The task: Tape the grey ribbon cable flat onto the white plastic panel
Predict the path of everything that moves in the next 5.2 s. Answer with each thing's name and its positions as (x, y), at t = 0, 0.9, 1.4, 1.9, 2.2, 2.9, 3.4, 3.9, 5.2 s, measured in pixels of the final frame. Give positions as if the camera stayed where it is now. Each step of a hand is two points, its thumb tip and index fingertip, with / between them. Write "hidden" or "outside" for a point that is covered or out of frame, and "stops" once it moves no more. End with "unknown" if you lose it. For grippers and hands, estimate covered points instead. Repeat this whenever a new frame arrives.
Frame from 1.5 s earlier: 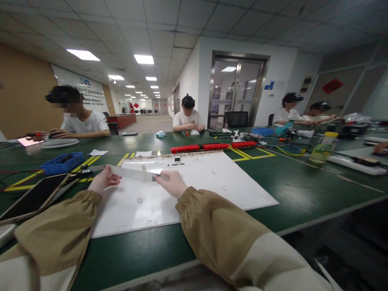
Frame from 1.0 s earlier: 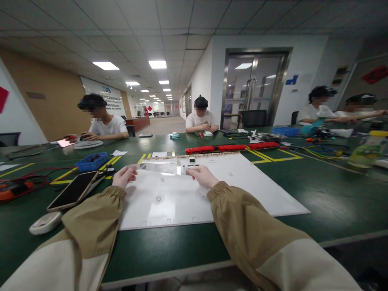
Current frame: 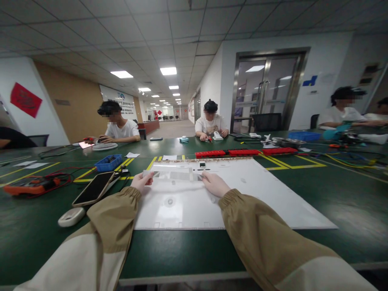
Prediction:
grey flat ribbon cable: (177, 175) (176, 179) (178, 178) (179, 178) (180, 178) (177, 178) (177, 179) (179, 179) (180, 183)
left hand: (155, 173)/(152, 178) (157, 174)/(153, 178) (157, 174)/(154, 179) (158, 174)/(156, 179) (157, 175)/(156, 179) (151, 165)/(158, 176) (156, 168)/(159, 177) (162, 180)/(161, 180) unknown
right hand: (203, 178)/(201, 180) (197, 181)/(206, 185) stops

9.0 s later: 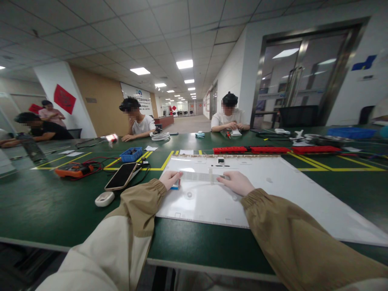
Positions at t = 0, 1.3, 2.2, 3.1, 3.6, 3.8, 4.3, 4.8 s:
grey flat ribbon cable: (199, 176) (199, 177) (198, 167) (199, 166) (196, 173) stops
left hand: (183, 172)/(178, 184) (184, 171)/(177, 184) (180, 167)/(178, 181) (178, 165)/(176, 179) (177, 165)/(178, 168) (177, 166)/(179, 169) (180, 169)/(181, 173) (180, 168)/(181, 175)
right hand: (218, 177)/(226, 184) (218, 176)/(224, 183) (219, 168)/(221, 168) (215, 166)/(219, 177) (207, 174)/(216, 187) (207, 179)/(217, 191) (209, 183)/(218, 191) (209, 183)/(213, 186)

